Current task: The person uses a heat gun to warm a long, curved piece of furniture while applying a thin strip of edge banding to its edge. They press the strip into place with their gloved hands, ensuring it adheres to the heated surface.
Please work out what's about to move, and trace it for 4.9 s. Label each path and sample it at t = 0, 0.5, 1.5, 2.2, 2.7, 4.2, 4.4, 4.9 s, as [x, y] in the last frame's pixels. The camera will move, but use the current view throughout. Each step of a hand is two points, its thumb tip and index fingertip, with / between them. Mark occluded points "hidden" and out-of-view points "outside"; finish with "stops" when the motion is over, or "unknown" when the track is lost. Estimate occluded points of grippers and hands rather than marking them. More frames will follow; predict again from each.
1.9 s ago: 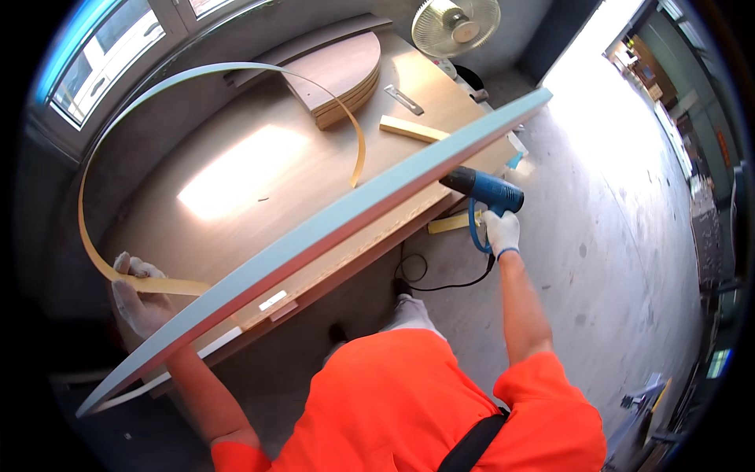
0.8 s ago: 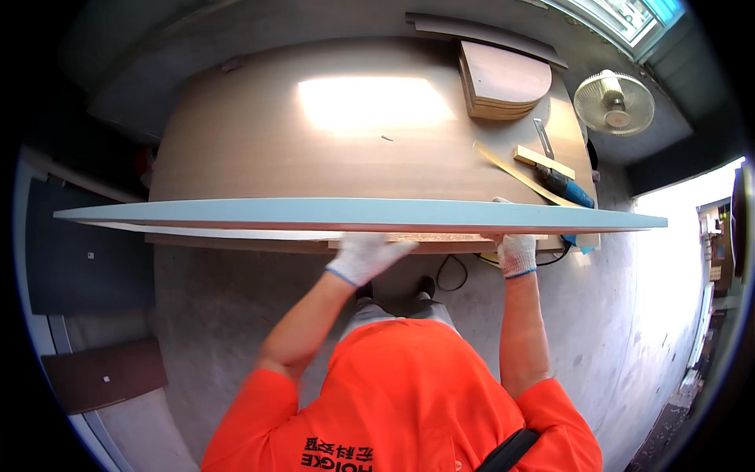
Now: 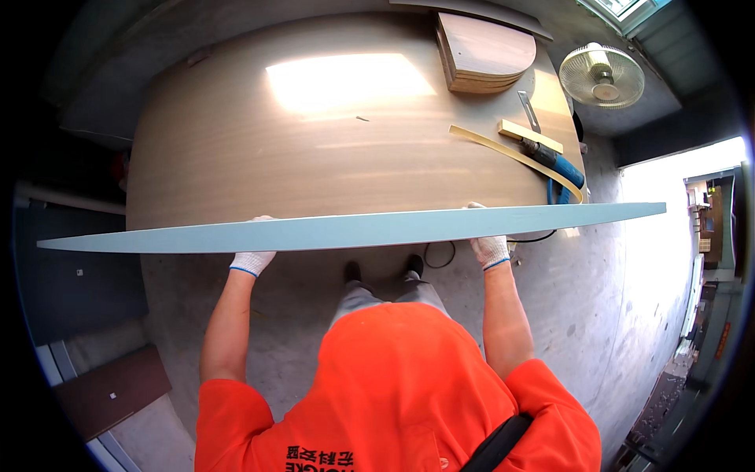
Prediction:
long edge banding strip: [549, 172] [551, 174] [546, 171] [548, 170] [521, 163] [494, 155] [360, 223] [418, 226]
left hand: [277, 228]/[275, 230] [307, 253]/[295, 223] [336, 256]/[315, 229] [442, 250]/[433, 212] [294, 235]/[279, 220] [277, 236]/[251, 214] [274, 239]/[247, 212] [402, 221]/[390, 203]
right hand: [474, 209]/[469, 204] [473, 209]/[469, 203] [472, 209]/[468, 205] [474, 212]/[469, 212] [363, 219]/[367, 218] [325, 208]/[337, 206] [367, 199]/[379, 195] [449, 254]/[454, 243]

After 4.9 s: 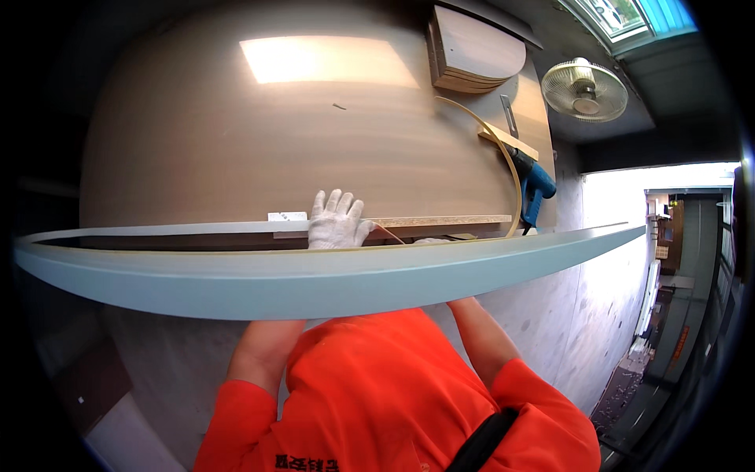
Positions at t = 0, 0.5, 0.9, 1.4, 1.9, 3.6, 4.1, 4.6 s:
long edge banding strip: [383, 229] [406, 221] [401, 220] [440, 223] [433, 224] [497, 161] [466, 152] [472, 155]
wooden pressing block: [510, 142] [510, 142] [510, 142] [510, 142] [510, 142] [390, 293] [290, 292] [307, 273]
left hand: [367, 224]/[354, 202] [368, 224]/[354, 212] [368, 219]/[349, 208] [346, 217]/[330, 195] [336, 217]/[325, 189] [233, 237]/[221, 210] [226, 229]/[220, 213] [221, 225]/[215, 219]
right hand: [414, 259]/[420, 247] [432, 222]/[438, 223] [424, 219]/[436, 221] [371, 201]/[386, 186] [359, 187]/[375, 170] [373, 233]/[388, 209] [279, 229]/[290, 227] [299, 221]/[308, 227]

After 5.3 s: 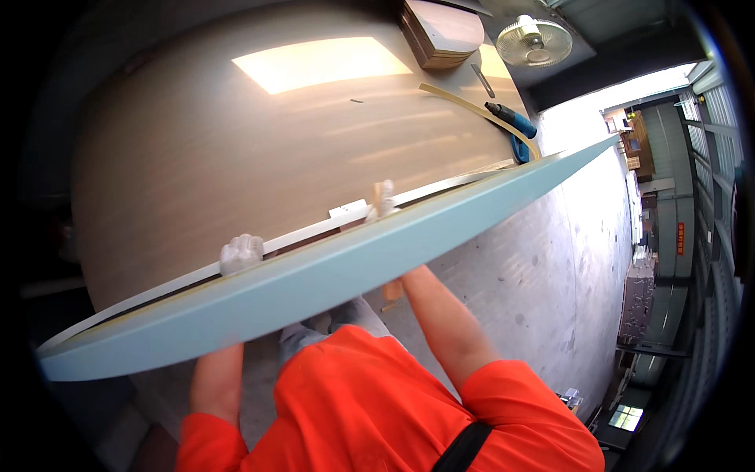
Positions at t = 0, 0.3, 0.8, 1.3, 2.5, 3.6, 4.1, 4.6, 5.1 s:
blue heat gun: [514, 120] [514, 120] [514, 120] [514, 120] [514, 120] [499, 123] [522, 138] [501, 172] [480, 166]
long edge banding strip: [425, 191] [410, 197] [492, 119] [388, 197] [498, 117] [469, 108] [410, 120] [380, 171] [391, 179]
wooden pressing block: [385, 224] [444, 197] [344, 276] [428, 246] [466, 130] [574, 137] stops
left hand: [271, 251]/[258, 250] [272, 252]/[257, 251] [271, 249]/[260, 236] [285, 248]/[267, 241] [370, 200]/[358, 189] [513, 107]/[500, 113] [471, 107]/[460, 125] [409, 136]/[405, 143] [428, 142]/[418, 154]
right hand: [366, 212]/[377, 195] [432, 182]/[443, 170] [302, 239]/[307, 233] [423, 191]/[444, 170] [394, 138]/[386, 128] [514, 141]/[520, 141] [523, 162]/[525, 159] [518, 190]/[520, 191] [502, 182]/[502, 176]

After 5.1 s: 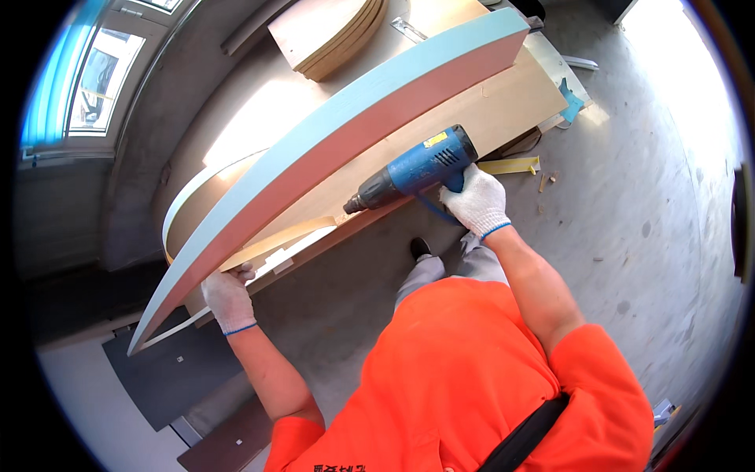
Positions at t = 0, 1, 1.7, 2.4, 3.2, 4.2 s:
blue heat gun: [420, 168] [415, 168] [417, 169] [401, 171] [409, 173] [397, 168]
left hand: [207, 251]/[226, 247] [208, 253]/[229, 246] [206, 254]/[226, 244] [207, 255]/[226, 244] [203, 254]/[221, 246] [224, 248]/[243, 237]
right hand: [445, 189]/[457, 173] [439, 189]/[455, 173] [441, 190]/[454, 171] [426, 194]/[439, 171] [434, 193]/[447, 174] [422, 194]/[437, 169]

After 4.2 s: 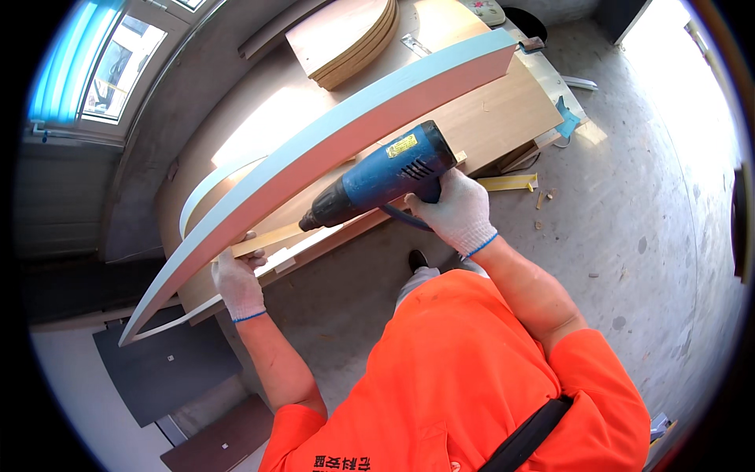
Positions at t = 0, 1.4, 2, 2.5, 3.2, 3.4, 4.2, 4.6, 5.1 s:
blue heat gun: [389, 172] [382, 174] [403, 182] [390, 176] [397, 188] [399, 188] [410, 185] stops
long edge banding strip: [243, 248] [233, 250] [228, 254] [230, 252] [223, 253] [224, 253] [231, 250] stops
left hand: [223, 237]/[241, 230] [217, 238]/[237, 232] [208, 242]/[230, 237] [210, 241]/[231, 234] [188, 247]/[205, 240] [187, 249]/[203, 241] [211, 238]/[232, 232] [213, 242]/[236, 234] [215, 243]/[238, 236]
right hand: [411, 198]/[427, 175] [405, 198]/[424, 177] [424, 205]/[440, 187] [412, 201]/[430, 179] [417, 209]/[432, 189] [417, 210]/[433, 188] [428, 209]/[445, 191] stops

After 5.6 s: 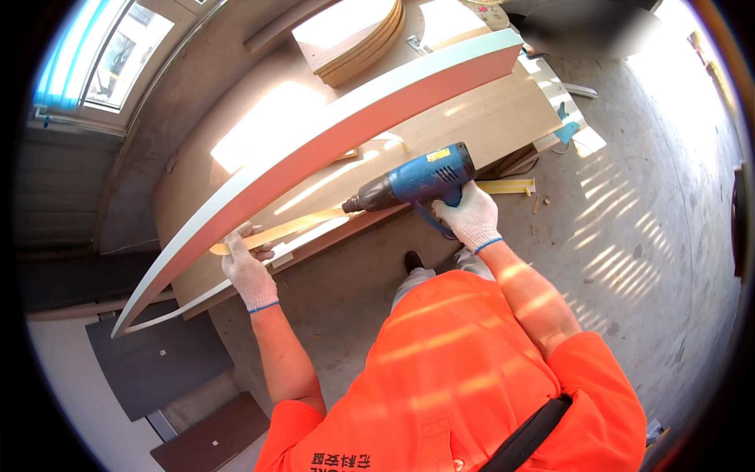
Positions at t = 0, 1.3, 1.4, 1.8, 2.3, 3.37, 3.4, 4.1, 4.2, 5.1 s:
blue heat gun: [419, 177] [404, 186] [402, 187] [398, 189] [399, 188] [396, 187] [396, 187] [405, 181] [401, 181] [417, 179]
long edge banding strip: [244, 244] [223, 244] [222, 246] [221, 246] [222, 247] [224, 247] [224, 246] [224, 248] [225, 247] [232, 249]
left hand: [227, 231]/[249, 225] [178, 247]/[200, 242] [178, 247]/[200, 243] [180, 249]/[196, 244] [178, 248]/[192, 243] [179, 249]/[198, 244] [180, 249]/[199, 243] [187, 244]/[206, 239] [189, 243]/[207, 238] [207, 241]/[230, 236]
right hand: [437, 204]/[453, 186] [424, 210]/[439, 190] [422, 211]/[437, 192] [417, 213]/[433, 194] [417, 214]/[432, 193] [413, 214]/[430, 191] [413, 213]/[430, 191] [422, 209]/[439, 188] [418, 209]/[435, 188] [434, 207]/[451, 190]

